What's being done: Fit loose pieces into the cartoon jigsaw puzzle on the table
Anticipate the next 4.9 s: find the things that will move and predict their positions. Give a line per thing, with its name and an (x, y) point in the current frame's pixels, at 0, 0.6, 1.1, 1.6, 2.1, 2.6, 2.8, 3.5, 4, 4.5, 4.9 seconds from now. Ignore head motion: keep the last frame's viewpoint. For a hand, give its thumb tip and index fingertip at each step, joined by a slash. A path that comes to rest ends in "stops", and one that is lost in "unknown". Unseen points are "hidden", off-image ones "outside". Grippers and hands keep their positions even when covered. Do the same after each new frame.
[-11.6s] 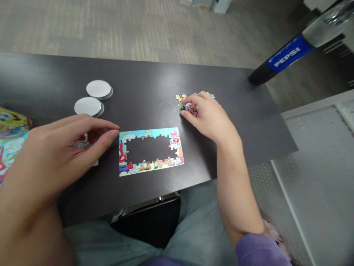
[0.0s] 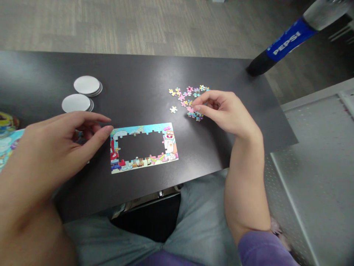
pink puzzle piece: (190, 109) (185, 128) stops
pink puzzle piece with cartoon mouth: hidden hidden hidden hidden (185, 103) (182, 117) stops
pink puzzle piece with cartoon eyes: hidden hidden hidden hidden hidden hidden (182, 101) (182, 102) (166, 117) (166, 122) (167, 122)
right hand: (191, 110)/(193, 110) (189, 101)/(184, 92) (194, 94)/(188, 86) (194, 95)/(194, 93) (185, 102)/(189, 99) (185, 98)/(190, 97) (184, 100)/(189, 98) (182, 102)/(188, 100) (161, 118)/(163, 113) (158, 126)/(167, 120) (162, 122)/(162, 120)

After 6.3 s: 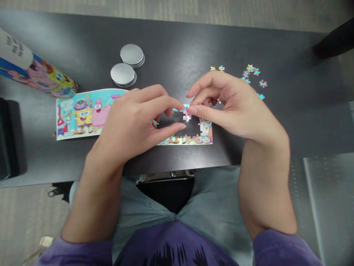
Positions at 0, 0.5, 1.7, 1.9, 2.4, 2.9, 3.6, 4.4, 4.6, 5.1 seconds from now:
left hand: (183, 124)/(180, 113) (177, 118)/(180, 112) (174, 116)/(179, 111) (173, 116)/(178, 110) (171, 117)/(175, 112) (172, 115)/(176, 112) (171, 114)/(175, 113) (171, 114)/(173, 115) (172, 118)/(171, 116) (170, 124)/(168, 115)
right hand: (177, 118)/(190, 103) (183, 115)/(187, 105) (189, 118)/(191, 116) (193, 118)/(194, 115) (196, 118)/(194, 118) (196, 119)/(193, 116) (194, 119)/(189, 118) (244, 75)/(246, 82) (257, 66)/(263, 76) (278, 69)/(278, 71)

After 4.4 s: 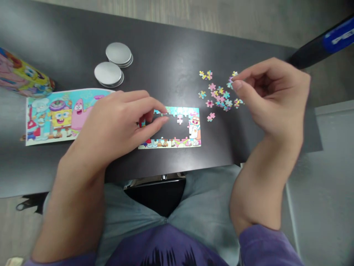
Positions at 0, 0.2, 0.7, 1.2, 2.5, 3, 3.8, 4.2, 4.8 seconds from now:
pink puzzle piece with cartoon mouth: (210, 103) (210, 103) (210, 103) (210, 103) (210, 103) (210, 103) (205, 103) (181, 112) (179, 126)
turquoise puzzle piece: hidden hidden (226, 104) (226, 104) (234, 113) (226, 117) (226, 117) hidden hidden
left hand: (160, 117)/(162, 117) (161, 120)/(160, 118) (159, 127)/(157, 117) (157, 117)/(157, 116) (153, 111)/(154, 113) (154, 113)/(156, 114) (165, 119)/(164, 118) (167, 123)/(171, 121) (168, 127)/(172, 126)
right hand: (229, 82)/(231, 88) (241, 74)/(246, 83) (259, 78)/(259, 79) (229, 100)/(229, 99) (236, 113)/(241, 106) (218, 104)/(220, 100) (206, 106)/(210, 105) (183, 114)/(187, 108) (178, 126)/(185, 119)

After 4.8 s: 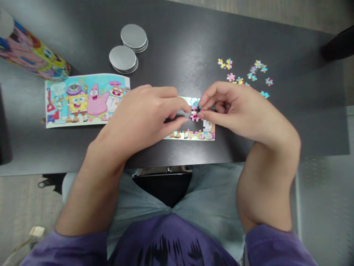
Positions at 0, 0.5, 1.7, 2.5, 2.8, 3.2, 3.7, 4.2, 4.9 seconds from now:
left hand: (183, 118)/(186, 117) (182, 113)/(184, 115) (185, 118)/(180, 127) (182, 122)/(167, 134) (183, 121)/(169, 132) (185, 121)/(169, 132) (183, 121)/(169, 131) (177, 110)/(159, 124) (176, 109)/(161, 123)
right hand: (193, 117)/(201, 110) (197, 113)/(202, 107) (196, 111)/(204, 107) (203, 115)/(208, 118) (202, 125)/(202, 125) (201, 127)/(202, 126) (214, 107)/(221, 106) (256, 93)/(268, 91) (233, 105)/(236, 101)

